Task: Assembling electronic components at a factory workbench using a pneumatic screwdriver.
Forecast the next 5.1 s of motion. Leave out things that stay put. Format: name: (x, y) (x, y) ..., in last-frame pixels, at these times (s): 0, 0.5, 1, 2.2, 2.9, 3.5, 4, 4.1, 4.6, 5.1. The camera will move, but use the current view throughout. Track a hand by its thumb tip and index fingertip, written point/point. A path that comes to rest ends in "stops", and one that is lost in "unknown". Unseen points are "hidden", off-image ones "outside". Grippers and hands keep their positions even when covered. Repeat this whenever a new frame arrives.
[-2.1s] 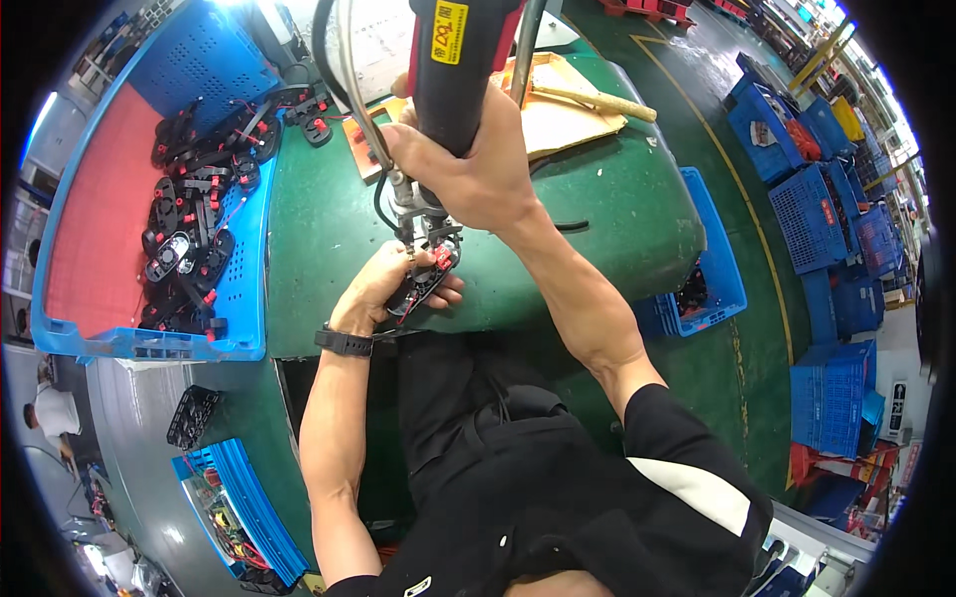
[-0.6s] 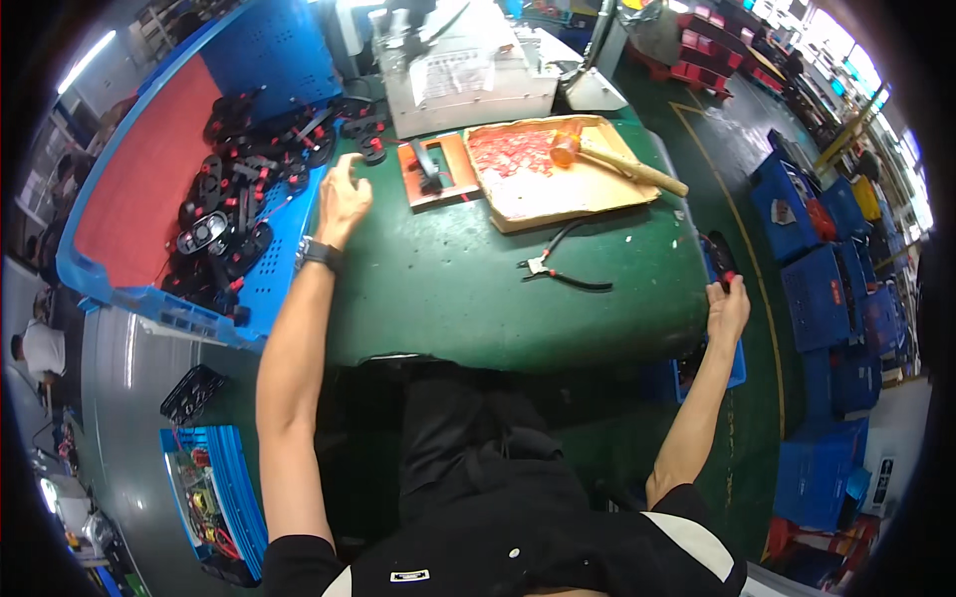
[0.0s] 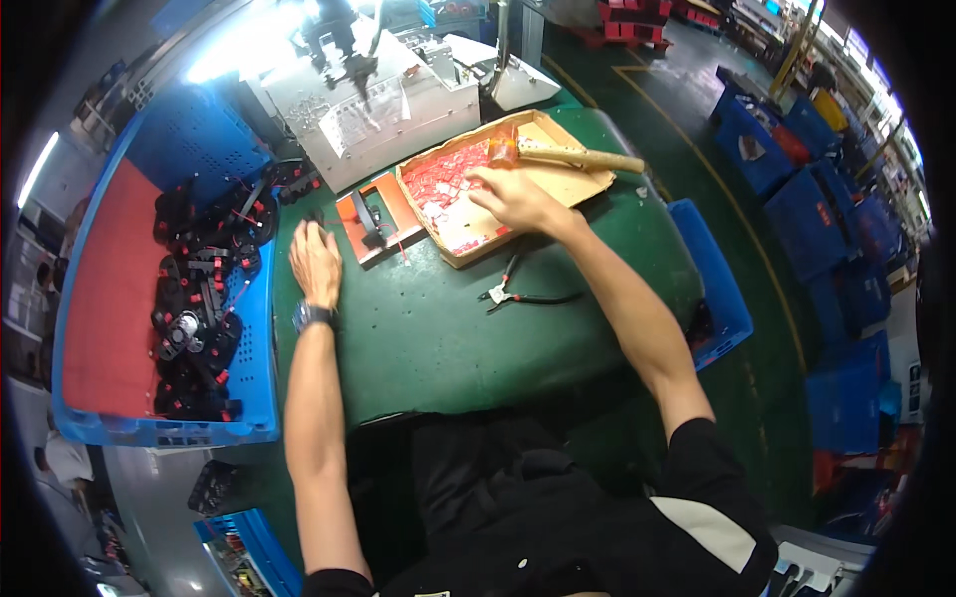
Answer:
black and red pneumatic screwdriver: (338, 36) (338, 36) (338, 36) (338, 36) (338, 36) (338, 36) (338, 36) (338, 36) (429, 117) (476, 195)
black oval plastic housing: (314, 224) (343, 363) (402, 341) (432, 369) (435, 374) (440, 376) (439, 377) (455, 371) (431, 374) (433, 386)
small red circuit board: hidden hidden (491, 199) (451, 346) (439, 347) (445, 348) (454, 351) (470, 347) (449, 345) (449, 358)
left hand: (332, 232)/(322, 230) (340, 375)/(321, 352) (407, 315)/(396, 302) (449, 355)/(455, 341) (444, 355)/(451, 347) (443, 352)/(455, 349) (456, 353)/(466, 355) (461, 353)/(470, 354) (445, 348)/(455, 353) (443, 358)/(451, 357)
right hand: (473, 193)/(472, 174) (450, 209)/(457, 195) (489, 205)/(491, 198) (464, 342)/(452, 329) (451, 341)/(453, 339) (452, 348)/(463, 347) (327, 7)/outside outside (339, 61)/(357, 39) (397, 266)/(409, 221)

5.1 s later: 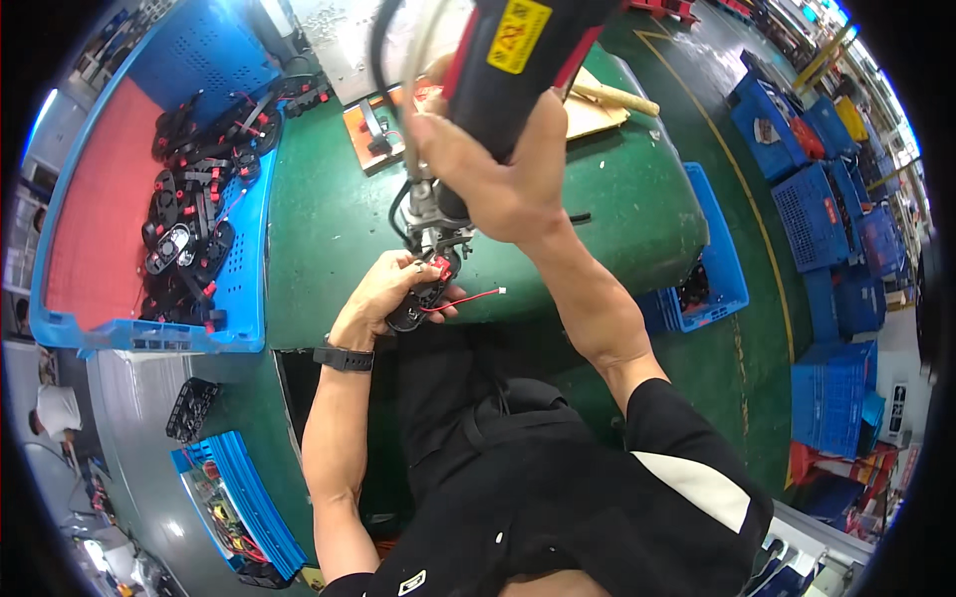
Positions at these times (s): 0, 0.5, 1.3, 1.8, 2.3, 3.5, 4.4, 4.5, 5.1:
black and red pneumatic screwdriver: (485, 101) (450, 116) (372, 27) outside outside hidden hidden hidden hidden
black oval plastic housing: (424, 293) (420, 296) (468, 267) (714, 170) hidden hidden hidden hidden hidden
black oval plastic housing: (214, 251) (214, 251) (214, 251) (225, 237) (346, 237) (415, 204) (425, 251) (429, 252) (425, 261)
small red circuit board: hidden hidden hidden hidden hidden (449, 221) (466, 237) (453, 239) (430, 245)
left hand: (436, 268)/(444, 270) (434, 268)/(440, 262) (480, 274)/(463, 257) (223, 238)/(206, 231) (336, 256)/(338, 211) (434, 217)/(428, 193) (445, 257)/(451, 241) (451, 258)/(457, 243) (434, 253)/(441, 248)
right hand: (405, 127)/(423, 86) (378, 158)/(405, 123) (475, 247)/(472, 227) (714, 166)/(721, 168) (487, 125)/(484, 120) (446, 220)/(445, 224) (473, 228)/(462, 222) (460, 238)/(452, 237) (439, 238)/(435, 235)

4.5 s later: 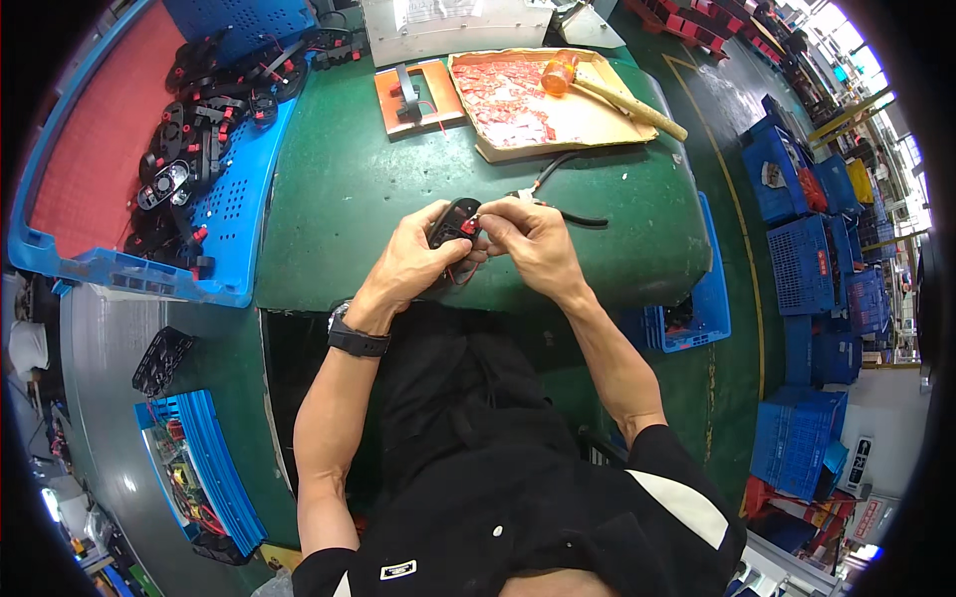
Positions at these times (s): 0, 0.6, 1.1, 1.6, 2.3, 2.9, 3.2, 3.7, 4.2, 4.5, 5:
black and red pneumatic screwdriver: hidden hidden hidden outside (518, 85) (479, 88) (549, 50) outside outside outside hidden
black oval plastic housing: (454, 228) (450, 233) (450, 232) (449, 253) (436, 261) (450, 258) (450, 250) (615, 224) hidden hidden hidden
black oval plastic housing: (263, 109) (263, 109) (263, 109) (263, 109) (263, 109) (263, 109) (263, 109) (263, 109) (241, 119) (244, 139) (368, 193)
small red circuit board: (475, 221) (451, 222) (456, 218) (469, 235) (457, 235) (458, 242) (451, 233) hidden hidden hidden hidden
left hand: (471, 240)/(478, 225) (452, 231)/(460, 228) (456, 224)/(466, 223) (461, 231)/(475, 235) (452, 233)/(463, 240) (458, 235)/(460, 234) (453, 241)/(459, 230) (448, 183)/(439, 141) (249, 119)/(238, 133) (225, 146)/(221, 148) (379, 195)/(368, 183)
right hand: (483, 221)/(473, 218) (462, 217)/(457, 213) (466, 212)/(466, 207) unknown

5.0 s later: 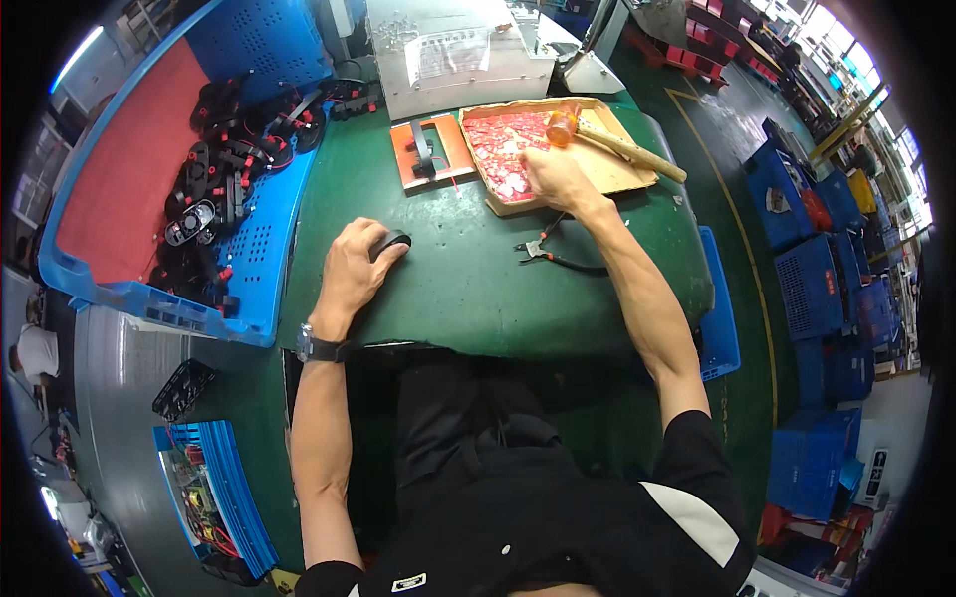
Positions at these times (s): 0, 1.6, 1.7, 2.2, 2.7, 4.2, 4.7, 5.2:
black and red pneumatic screwdriver: hidden hidden hidden outside (592, 96) (518, 146) (514, 147) (502, 147)
black oval plastic housing: (387, 246) (467, 297) (462, 301) (467, 303) (442, 295) (445, 308) stops
left hand: (397, 246)/(387, 235) (466, 286)/(478, 285) (464, 288)/(478, 288) (474, 288)/(488, 286) (454, 273)/(467, 274) stops
right hand: (524, 170)/(531, 172) (514, 220)/(510, 215) (528, 127)/(527, 121) outside (539, 57)/(527, 43) (455, 167)/(489, 137) (456, 167)/(490, 141) (441, 175)/(461, 141)

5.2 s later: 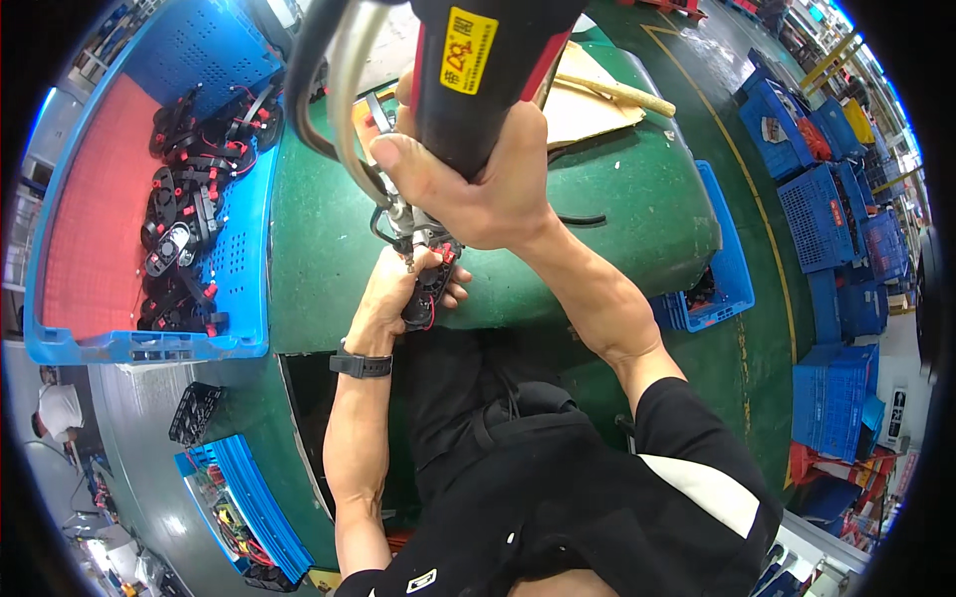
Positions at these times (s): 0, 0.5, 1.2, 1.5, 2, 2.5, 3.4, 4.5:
black and red pneumatic screwdriver: (463, 104) (519, 40) outside stops
black oval plastic housing: (429, 288) (439, 278) (710, 198) hidden hidden hidden hidden hidden
black oval plastic housing: hidden hidden hidden hidden (313, 88) (359, 202) (424, 257) (434, 290)
small red circuit board: hidden hidden hidden hidden hidden hidden (484, 228) (443, 248)
left hand: (437, 255)/(449, 250) (445, 264)/(459, 258) (281, 172)/(253, 162) (265, 141)/(251, 116) (298, 107)/(307, 65) (333, 214)/(342, 164) (448, 254)/(434, 227) (450, 257)/(465, 255)
right hand: (377, 152)/(395, 109) outside (736, 213)/(727, 211) (697, 193)/(704, 183) (653, 200)/(657, 194) (548, 125)/(545, 113) (491, 227)/(479, 218) (463, 265)/(439, 238)

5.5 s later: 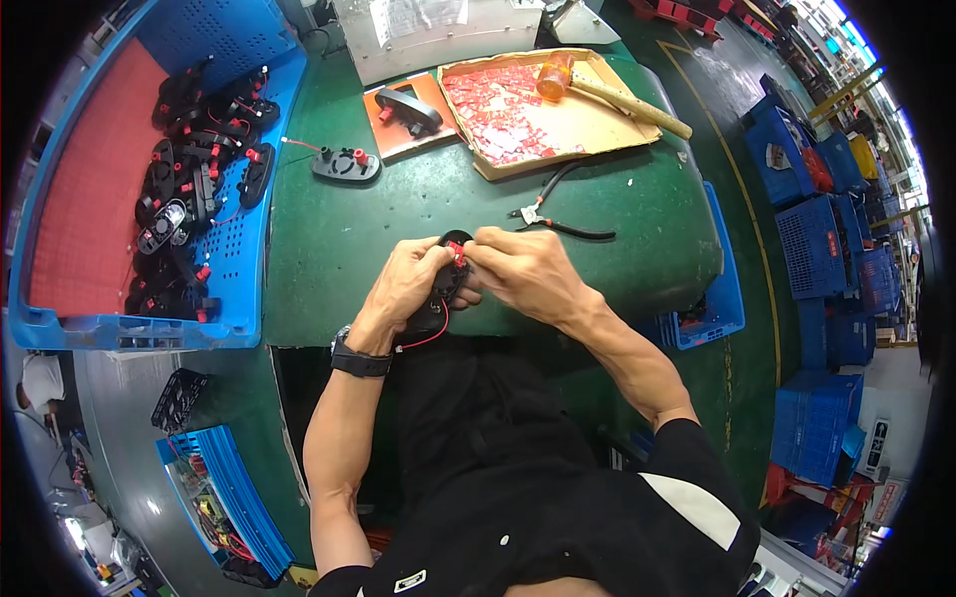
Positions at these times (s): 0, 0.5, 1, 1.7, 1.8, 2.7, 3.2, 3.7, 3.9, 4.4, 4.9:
black and red pneumatic screwdriver: outside outside outside (573, 21) (615, 42) (529, 103) (536, 114) (513, 128) (530, 99) (433, 11) outside
black oval plastic housing: (438, 285) (443, 283) (444, 289) (438, 276) (441, 278) (432, 287) (427, 290) (428, 291) (434, 288) (547, 267) hidden
small red circuit board: (456, 254) (465, 260) (471, 271) (460, 256) (464, 256) (454, 262) (456, 267) (456, 265) (459, 265) hidden hidden
left hand: (448, 252)/(467, 259) (457, 249)/(476, 264) (471, 259)/(479, 277) (460, 258)/(472, 266) (457, 262)/(476, 265) (457, 265)/(465, 262) (455, 264)/(463, 259) (454, 264)/(461, 260) (452, 272)/(465, 268) (500, 276)/(495, 231) (369, 186)/(354, 161)
right hand: (486, 260)/(481, 249) (553, 224)/(574, 203) (535, 118)/(548, 63) outside outside (438, 118)/(474, 79) (441, 125)/(476, 92) (427, 150)/(458, 129) (463, 95)/(492, 60) (593, 239)/(586, 241) (663, 153)/(662, 144)

